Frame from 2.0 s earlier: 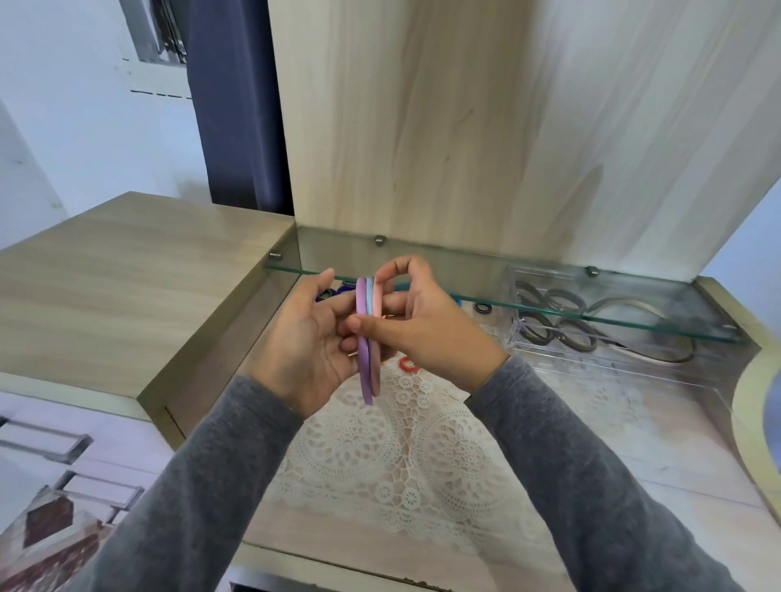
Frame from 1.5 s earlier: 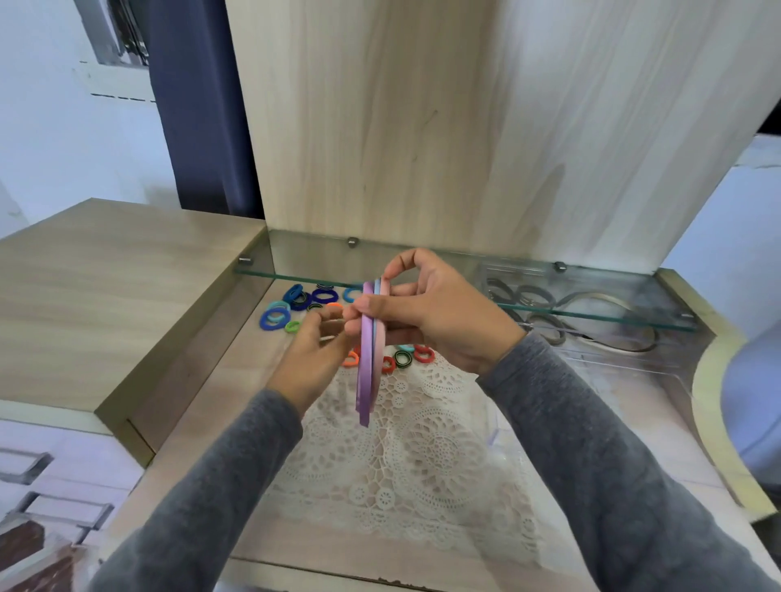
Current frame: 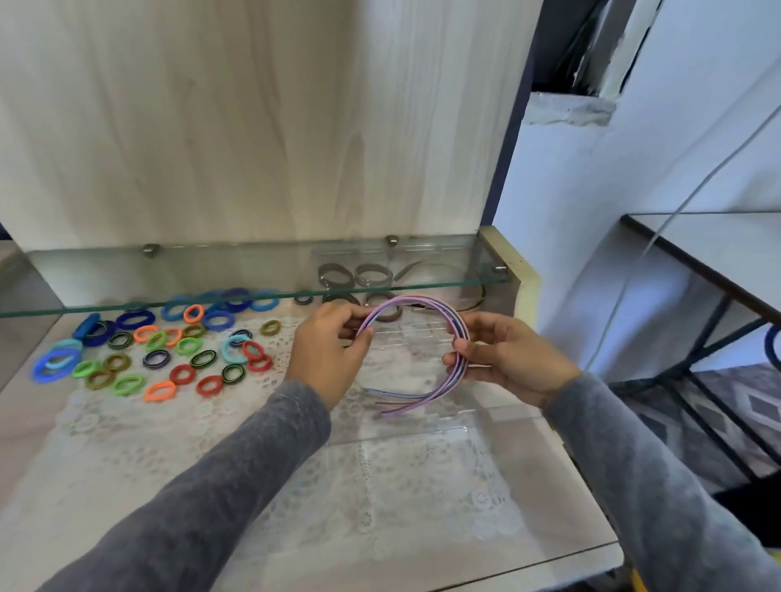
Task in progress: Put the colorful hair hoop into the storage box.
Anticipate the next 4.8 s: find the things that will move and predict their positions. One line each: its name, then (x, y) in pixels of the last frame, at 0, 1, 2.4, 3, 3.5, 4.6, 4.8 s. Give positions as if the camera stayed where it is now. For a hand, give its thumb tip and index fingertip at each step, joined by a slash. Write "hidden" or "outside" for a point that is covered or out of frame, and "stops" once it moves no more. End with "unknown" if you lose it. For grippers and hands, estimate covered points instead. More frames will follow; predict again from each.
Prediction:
bunch of pastel hair hoops: (412, 353) (417, 381) (414, 382) (421, 379) (417, 384) stops
left hand: (369, 330)/(373, 315) (389, 353)/(388, 349) (379, 353)/(386, 338) (394, 349)/(393, 331) (386, 363)/(392, 349) (385, 367)/(389, 351) (390, 358)/(390, 350)
right hand: (454, 347)/(446, 332) (453, 374)/(455, 360) (458, 371)/(450, 350) (462, 353)/(461, 337) (459, 371)/(455, 358) (459, 360)/(448, 356) (460, 355)/(449, 354)

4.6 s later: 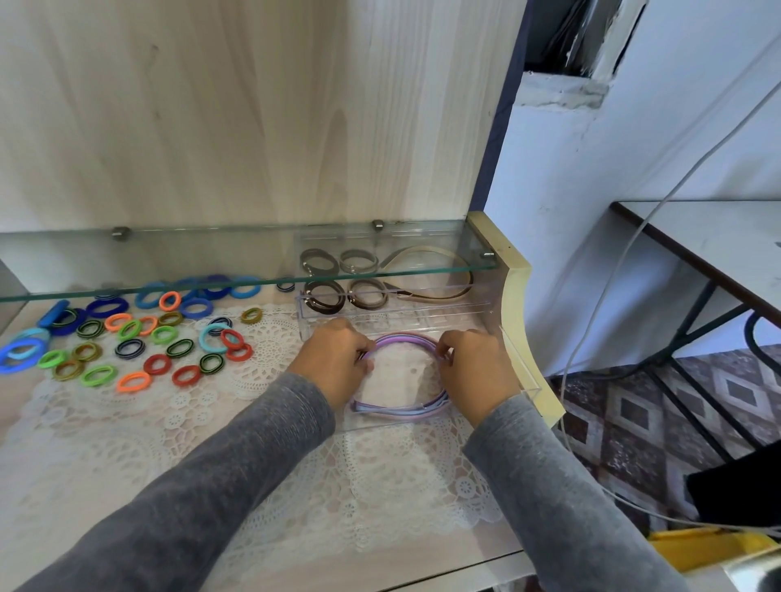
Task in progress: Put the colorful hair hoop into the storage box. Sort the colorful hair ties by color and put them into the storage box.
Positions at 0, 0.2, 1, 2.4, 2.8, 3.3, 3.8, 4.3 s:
bunch of pastel hair hoops: (403, 376) (403, 377) (437, 371) (456, 369) stops
orange hair tie: (134, 382) (134, 382) (134, 382) (134, 382) (133, 383) (132, 383) (168, 405) (178, 406)
left hand: (370, 355)/(375, 339) (375, 346)/(376, 338) (355, 350)/(369, 313) (238, 356)/(254, 342) (142, 384)/(143, 366) (128, 399)/(138, 388) (165, 413)/(172, 410) (153, 385)/(174, 372)
right hand: (446, 348)/(435, 344) (446, 343)/(436, 342) (460, 342)/(455, 352) (341, 337)/(332, 321) (214, 350)/(209, 328) (247, 366)/(242, 345) (231, 361)/(233, 353) (227, 344)/(226, 331)

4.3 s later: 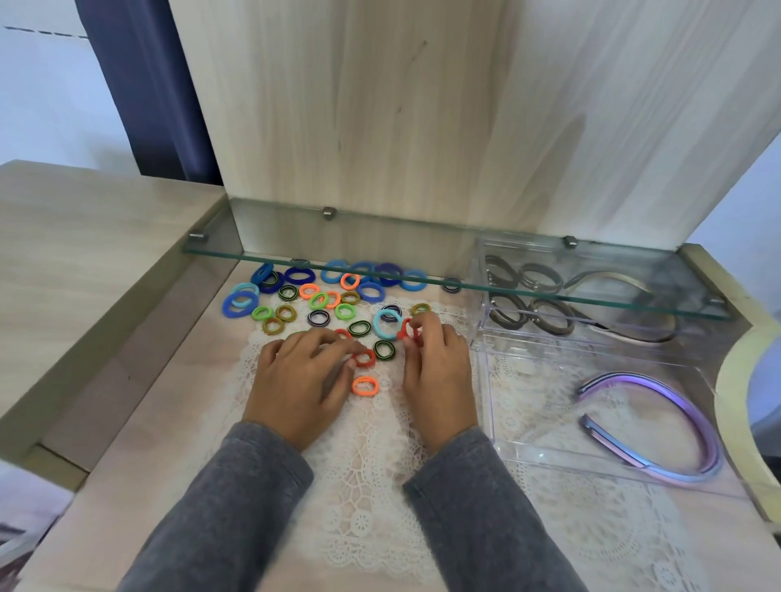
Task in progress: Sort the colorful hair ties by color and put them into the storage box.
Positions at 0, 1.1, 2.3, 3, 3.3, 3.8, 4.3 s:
red hair tie: (364, 358) (361, 370) (366, 382) stops
red hair tie: (412, 328) (407, 336) (369, 374) stops
red hair tie: (342, 336) (342, 336) (342, 336) (331, 355) (333, 350) (367, 371) (369, 373)
left hand: (347, 362)/(357, 352) (357, 376)/(358, 373) (322, 359)/(335, 333) (335, 362)/(328, 361) (329, 357)/(327, 357) (357, 383)/(361, 380) (356, 387)/(364, 379)
right hand: (408, 337)/(409, 324) (413, 337)/(417, 336) (369, 380)/(373, 361) (414, 370)/(406, 353) (411, 382)/(412, 355) (411, 379)/(413, 355) (403, 378)/(391, 352)

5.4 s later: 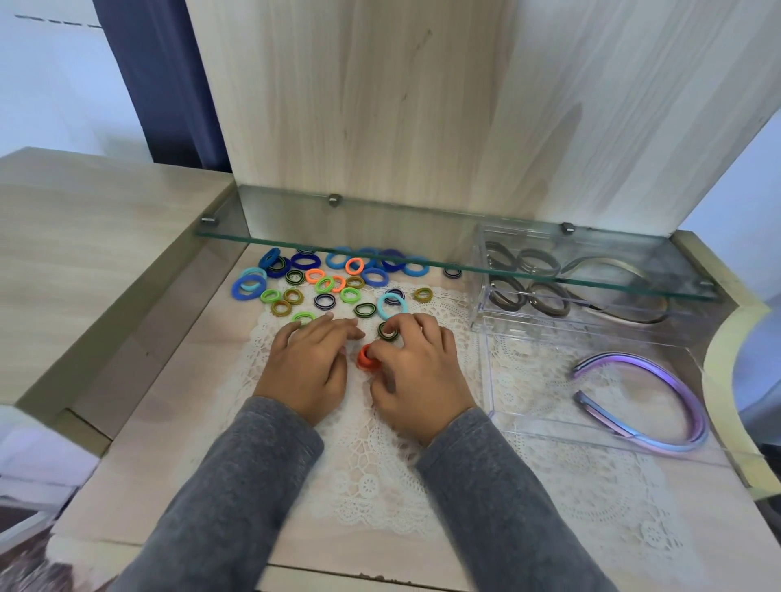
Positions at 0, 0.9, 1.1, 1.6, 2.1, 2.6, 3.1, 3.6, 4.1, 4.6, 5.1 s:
orange hair tie: (367, 365) (392, 388) (397, 389) (450, 376) (509, 386) (499, 400) (503, 418) stops
red hair tie: (367, 360) (394, 383) (399, 384) (453, 371) (513, 381) (502, 394) (504, 413) stops
red hair tie: (367, 356) (395, 379) (400, 380) (456, 367) (516, 376) (504, 389) (506, 408) stops
red hair tie: (369, 353) (395, 376) (402, 377) (459, 363) (520, 371) (506, 385) (507, 403) stops
left hand: (338, 352)/(360, 337) (357, 377)/(378, 362) (370, 389)/(393, 369) (421, 376)/(452, 353) (485, 376)/(512, 364) (459, 377)/(494, 357) (466, 390)/(492, 374) (474, 432)/(505, 405) (476, 432)/(504, 402) (502, 429)/(509, 389) (497, 432)/(508, 403)
right hand: (377, 377)/(367, 364) (382, 377)/(382, 372) (384, 380)/(390, 374) (441, 377)/(444, 362) (500, 388)/(500, 372) (490, 397)/(487, 384) (530, 397)/(485, 395) (534, 404)/(498, 410) (548, 386)/(513, 401) (556, 385)/(515, 400) (537, 387)/(513, 395)

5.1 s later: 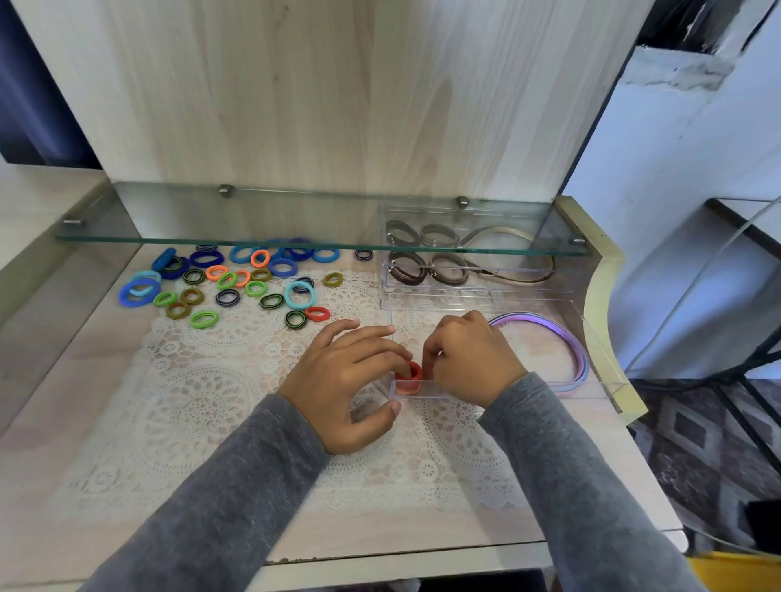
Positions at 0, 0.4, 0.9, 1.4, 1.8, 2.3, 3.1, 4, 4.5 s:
red hair tie: (317, 315) (317, 315) (317, 315) (317, 315) (313, 311) (317, 314) (294, 316) (256, 346) (256, 346)
light green hair tie: (204, 320) (204, 320) (204, 320) (204, 320) (200, 320) (214, 328) (264, 348) stops
olive hair tie: (178, 310) (178, 310) (178, 310) (178, 310) (178, 310) (178, 310) hidden (228, 330) (245, 328)
left hand: (397, 400)/(409, 371) (394, 402)/(410, 366) (314, 326)/(321, 310) (214, 332)/(210, 307) (189, 331)/(194, 319) (208, 339)/(211, 336) (246, 338)/(251, 337) (233, 337)/(227, 339) (242, 337)/(243, 333)
right hand: (437, 353)/(418, 364) (427, 352)/(411, 363) (431, 327)/(411, 314) (304, 314)/(304, 290) (320, 323)/(319, 304) (320, 317)/(322, 312) (302, 322)/(297, 318) (295, 324)/(292, 316) (307, 332)/(309, 328)

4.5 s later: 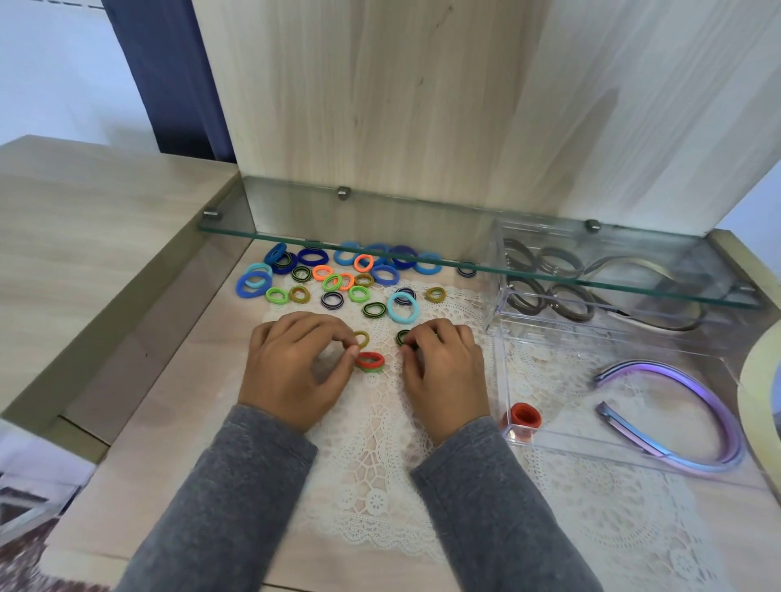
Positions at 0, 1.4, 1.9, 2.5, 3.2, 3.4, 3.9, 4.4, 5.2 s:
red hair tie: (370, 360) (370, 360) (370, 360) (370, 360) (387, 393) (387, 393) (414, 378) (530, 370) (558, 417)
light green hair tie: (370, 366) (370, 366) (370, 366) (370, 366) (387, 396) (387, 396) (408, 381) (520, 373) (549, 422)
olive hair tie: (356, 339) (369, 358) (369, 358) (369, 358) (388, 385) (390, 384) (415, 367) (526, 358) (553, 406)
dark green hair tie: (406, 338) (373, 348) (370, 354) (370, 354) (391, 379) (392, 378) (418, 361) (530, 351) (554, 399)
left hand: (351, 348)/(351, 343) (330, 340)/(332, 309) (331, 341)/(333, 309) (333, 339)/(332, 308) (342, 356)/(368, 334) (356, 385)/(385, 359) (379, 376)/(413, 344) (498, 357)/(529, 327) (521, 388)/(551, 367)
right hand: (408, 348)/(410, 344) (380, 358)/(381, 341) (375, 371)/(371, 357) (367, 370)/(372, 362) (382, 387)/(377, 371) (383, 382)/(375, 369) (405, 372)/(401, 352) (519, 369)/(513, 345) (547, 410)/(538, 397)

